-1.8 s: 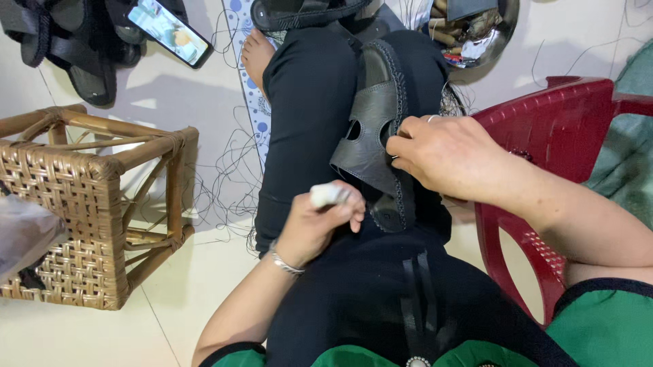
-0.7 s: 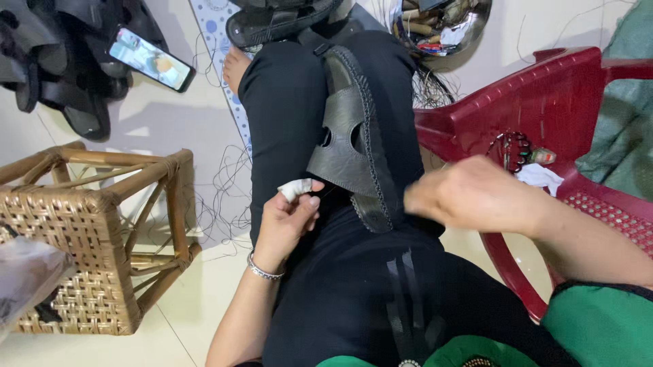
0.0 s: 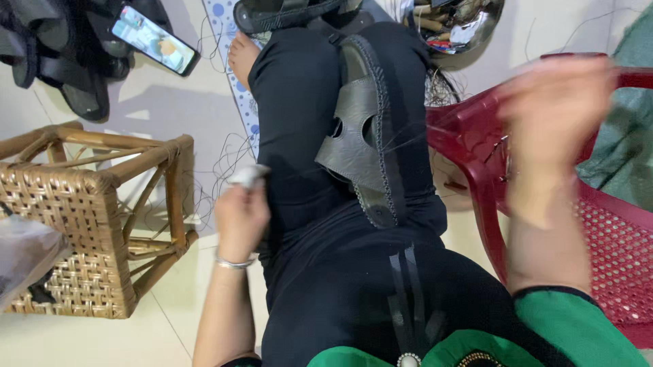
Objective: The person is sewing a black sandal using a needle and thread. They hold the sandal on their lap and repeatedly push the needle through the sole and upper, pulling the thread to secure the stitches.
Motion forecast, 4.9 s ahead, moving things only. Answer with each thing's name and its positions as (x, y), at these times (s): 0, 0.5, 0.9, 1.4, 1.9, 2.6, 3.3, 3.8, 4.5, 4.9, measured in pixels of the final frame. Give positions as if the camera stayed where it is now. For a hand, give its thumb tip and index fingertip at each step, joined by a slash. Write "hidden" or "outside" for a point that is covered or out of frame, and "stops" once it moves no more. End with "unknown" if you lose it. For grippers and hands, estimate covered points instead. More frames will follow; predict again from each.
black slide sandal: (362, 133) (362, 133) (362, 133) (362, 133) (362, 133) (369, 120) (360, 130) (362, 135) (364, 139) (363, 142)
wooden-handled stitching awl: (416, 159) (416, 160) (416, 160) (412, 166) (497, 111) (422, 148) (385, 144) (379, 141) (382, 138) (407, 142)
black sewing thread: (298, 169) (299, 177) (301, 184) (304, 196) (299, 170) hidden hidden hidden hidden hidden
left hand: (259, 185)/(258, 192) (271, 182)/(274, 169) (362, 247)/(370, 210) (361, 225)/(331, 239) (236, 172)/(214, 154) (391, 193)/(361, 127) (318, 191)/(310, 173) (340, 226)/(341, 229) (363, 183)/(358, 181) (350, 186)/(351, 186)
right hand: (447, 152)/(442, 133) (621, 144)/(628, 135) (401, 164)/(392, 148) (420, 122)/(408, 159) (476, 116)/(474, 81) (438, 158)/(391, 145) (382, 158)/(391, 148) (384, 157)/(386, 148) (387, 152)/(391, 149) (485, 140)/(455, 135)

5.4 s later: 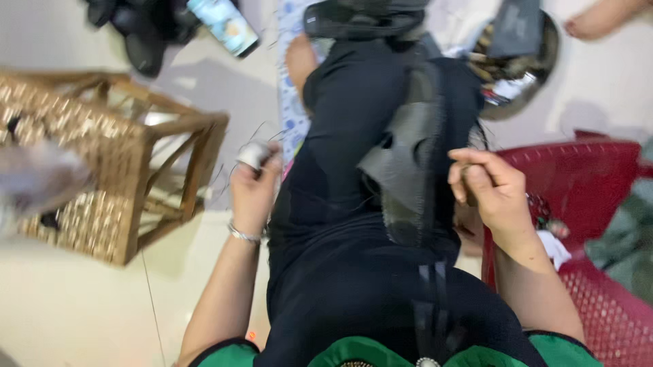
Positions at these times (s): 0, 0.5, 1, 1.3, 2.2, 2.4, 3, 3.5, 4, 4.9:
black slide sandal: (410, 155) (410, 155) (410, 155) (410, 155) (401, 143) (400, 144) (406, 158) (396, 152) stops
wooden-handled stitching awl: (469, 179) (453, 160) (453, 180) (457, 185) hidden hidden hidden hidden hidden (489, 188)
black sewing thread: hidden (314, 190) hidden hidden hidden hidden hidden hidden hidden (430, 177)
left hand: (281, 163)/(277, 149) (230, 176)/(223, 166) (316, 169)/(316, 157) (364, 181)/(363, 167) (405, 202)/(400, 147) (399, 203)/(397, 154) (345, 240)/(349, 239) (384, 199)/(385, 196) (377, 184)/(378, 179) (337, 191)/(349, 186)
right hand: (472, 166)/(455, 151) (466, 141)/(446, 139) (464, 156)/(449, 153) (455, 172)/(444, 153) (419, 170)/(418, 168) (418, 175)/(421, 165) (426, 181)/(431, 168) (417, 178)/(424, 161) (418, 176)/(430, 168) (467, 187)/(457, 190)

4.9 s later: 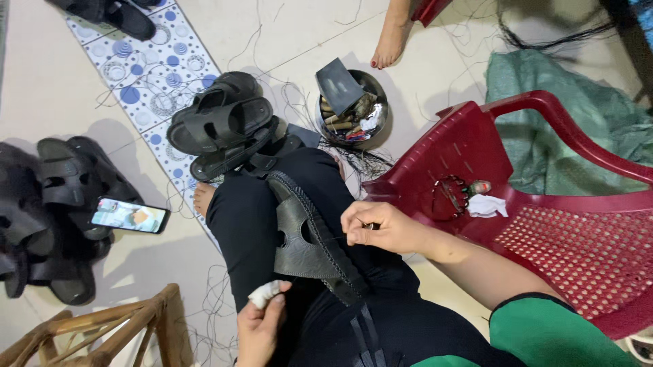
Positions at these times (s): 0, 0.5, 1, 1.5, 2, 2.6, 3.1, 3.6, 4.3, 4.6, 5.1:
black slide sandal: (308, 238) (308, 238) (308, 238) (308, 238) (308, 238) (308, 238) (308, 238) (308, 238) (301, 226) (294, 225) (296, 219)
wooden-handled stitching awl: (367, 225) hidden hidden hidden hidden (347, 242) (359, 199) (365, 182) (347, 225) (317, 236) (328, 232)
black sewing thread: (335, 239) (268, 286) (344, 223) (352, 219) (325, 243) (259, 300) (248, 276) stops
left hand: (281, 296)/(288, 284) (252, 291)/(255, 280) (154, 327)/(152, 319) (264, 298)/(259, 281) (313, 328)/(319, 322) (318, 300)/(296, 321) (184, 302)/(180, 289) (121, 293)/(109, 299) (320, 263)/(321, 258) (317, 288)/(322, 262) (314, 256)/(311, 264)
right hand: (350, 236)/(350, 241) (359, 232)/(338, 216) (451, 129)/(450, 134) (604, 98)/(598, 106) (363, 220)/(352, 204) (334, 216)/(337, 240) (335, 195)/(341, 210) (356, 188)/(346, 163) (346, 232)/(328, 233) (318, 235)/(323, 232) (324, 239)/(317, 227)

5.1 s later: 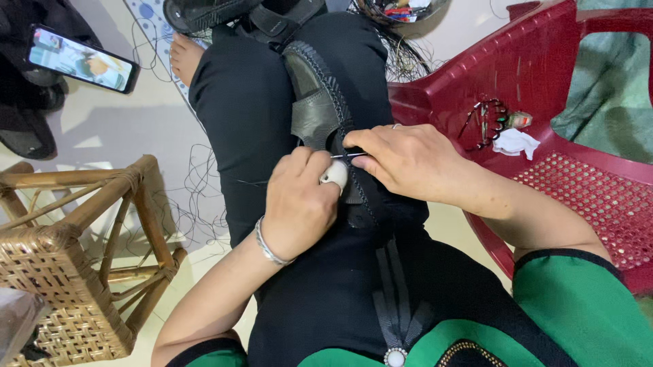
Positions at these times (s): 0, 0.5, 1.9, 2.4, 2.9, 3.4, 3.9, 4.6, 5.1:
black slide sandal: (322, 126) (324, 127) (334, 137) (338, 132) (322, 132) stops
wooden-handled stitching awl: (363, 154) (367, 156) (395, 159) (403, 156) (404, 152) (386, 163) (401, 148) (413, 151) (422, 153)
black sewing thread: (253, 183) (256, 189) hidden hidden (267, 185) (309, 169) (356, 152) (379, 156) (306, 154)
left hand: (338, 180)/(332, 188) (330, 169)/(325, 147) (353, 170)/(340, 174) (353, 172)/(342, 179) (361, 161)/(357, 168) (359, 169)/(355, 128) (310, 141)/(306, 109) (253, 203)/(261, 205) (25, 109)/(63, 104)
right hand: (356, 162)/(349, 143) (357, 161)/(349, 135) (371, 171)/(373, 159) (377, 161)/(375, 162) (384, 158)/(386, 167) (359, 168)/(355, 174) (370, 139)/(368, 138) outside (392, 158)/(381, 170)

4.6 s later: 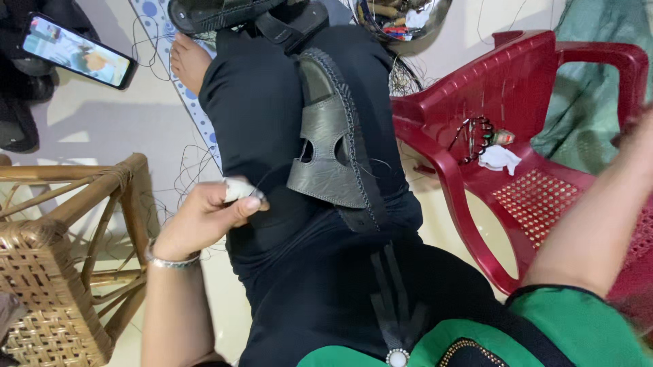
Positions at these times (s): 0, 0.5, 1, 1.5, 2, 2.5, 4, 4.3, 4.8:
black slide sandal: (334, 146) (334, 146) (334, 146) (334, 146) (344, 129) (337, 120) (344, 119) (333, 146) (348, 135)
wooden-handled stitching awl: (414, 157) (423, 159) (434, 150) (392, 157) (395, 150) (368, 150) (365, 149) (361, 151) (360, 152)
black sewing thread: (375, 163) (316, 149) (267, 135) (275, 175) hidden hidden (311, 152) (317, 145) (296, 156)
left hand: (255, 202)/(262, 204) (42, 91)/(84, 89) (363, 177)/(333, 153) (141, 164)/(124, 167) (362, 179)/(337, 112) (348, 167)/(338, 131) (374, 199)/(371, 196) (295, 140)/(288, 121) (351, 167)/(340, 176)
right hand: (651, 84)/(640, 79) (395, 163)/(383, 174) (403, 141)/(390, 156) (392, 166)/(365, 149) (409, 162)/(365, 148) (361, 157)/(362, 137) (361, 153)/(357, 141) (358, 155)/(360, 143) (355, 158)/(358, 142)

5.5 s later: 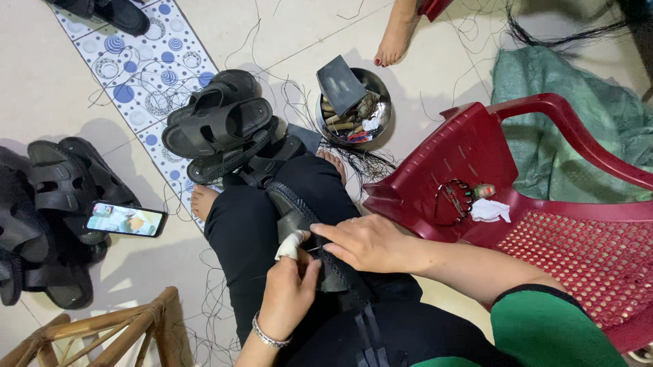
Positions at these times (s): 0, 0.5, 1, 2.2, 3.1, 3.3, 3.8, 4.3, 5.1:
wooden-handled stitching awl: (326, 245) (369, 225) (364, 238) (500, 149) (365, 222) (349, 215) (353, 233) (330, 234) (328, 235)
black sewing thread: (263, 275) (334, 243) (328, 248) (346, 239) (327, 232) (326, 250) (275, 267) (285, 259) (303, 244)
left hand: (317, 263)/(307, 234) (331, 261)/(318, 222) (312, 242)/(307, 229) (270, 288)/(249, 305) (219, 244)/(208, 221) (293, 280)/(283, 277) (225, 256)/(200, 235) (330, 260)/(294, 207) (327, 270)/(327, 263)
right hand: (326, 246)/(314, 225) (349, 240)/(342, 237) (339, 248)/(340, 249) (505, 114)/(502, 115) (342, 201)/(346, 222) (325, 230)/(318, 217) (360, 236)/(330, 234) (334, 235)/(327, 230) (329, 237)/(325, 227)

